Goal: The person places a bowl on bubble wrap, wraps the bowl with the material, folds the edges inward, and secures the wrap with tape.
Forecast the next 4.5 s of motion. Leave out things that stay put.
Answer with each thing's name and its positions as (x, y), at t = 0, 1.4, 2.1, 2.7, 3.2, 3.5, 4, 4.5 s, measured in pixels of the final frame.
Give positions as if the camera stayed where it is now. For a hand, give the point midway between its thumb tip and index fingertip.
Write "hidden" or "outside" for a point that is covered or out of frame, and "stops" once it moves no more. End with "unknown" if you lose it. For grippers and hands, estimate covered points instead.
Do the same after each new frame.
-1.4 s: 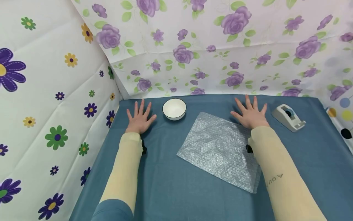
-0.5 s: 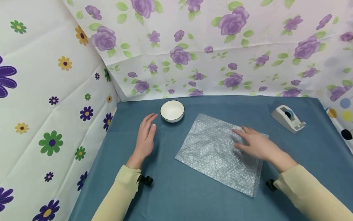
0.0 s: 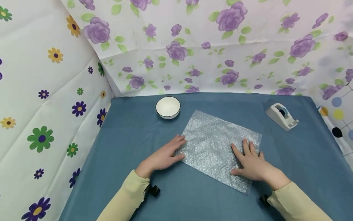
clear bubble wrap sheet: (218, 149) (213, 143) stops
left hand: (184, 146) (193, 144) (189, 147) (189, 147) (186, 137) (163, 113) (151, 108) (158, 109)
right hand: (227, 156) (224, 143) (227, 145) stops

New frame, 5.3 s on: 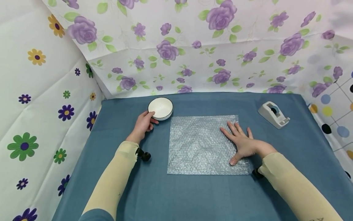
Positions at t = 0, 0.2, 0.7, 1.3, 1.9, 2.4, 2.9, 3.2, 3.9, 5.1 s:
white bowl with dark rim: (161, 109) (161, 108) (160, 109) (185, 120) (211, 137) stops
left hand: (154, 112) (154, 113) (153, 113) (175, 122) (200, 137) (199, 137) (196, 134) (185, 127) (190, 147) (191, 148)

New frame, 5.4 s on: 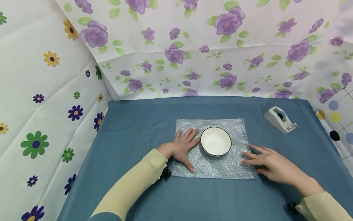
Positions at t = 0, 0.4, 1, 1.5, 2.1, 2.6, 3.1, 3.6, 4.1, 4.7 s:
right hand: (245, 165) (244, 167) (242, 165) (241, 163) (241, 163) (240, 163) (240, 158) (239, 155) (237, 153) (237, 151)

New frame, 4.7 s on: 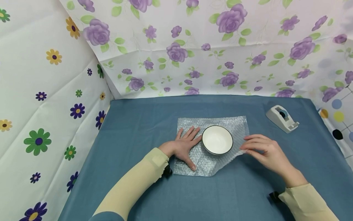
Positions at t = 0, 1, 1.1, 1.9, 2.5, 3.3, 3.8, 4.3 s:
left hand: (197, 150) (197, 150) (197, 150) (197, 150) (197, 150) (197, 150) (198, 138) (209, 135)
right hand: (239, 150) (234, 143) (234, 143) (228, 139) (221, 135) (216, 138) stops

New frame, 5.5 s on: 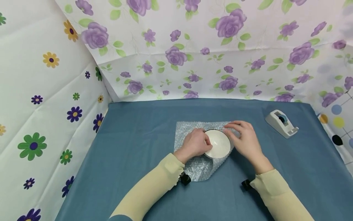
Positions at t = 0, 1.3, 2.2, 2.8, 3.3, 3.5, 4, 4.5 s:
right hand: (222, 128) (238, 124) (236, 122) (235, 120) (229, 123) (226, 126) (214, 138) (213, 143)

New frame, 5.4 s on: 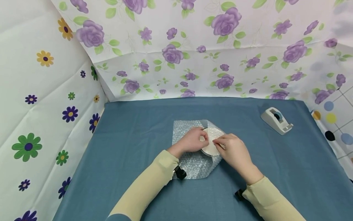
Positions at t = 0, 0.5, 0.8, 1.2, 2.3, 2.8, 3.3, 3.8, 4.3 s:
left hand: (205, 141) (206, 141) (206, 141) (206, 142) (204, 142) (201, 132) (170, 123) (177, 123) (187, 121)
right hand: (211, 142) (211, 143) (210, 143) (213, 132) stops

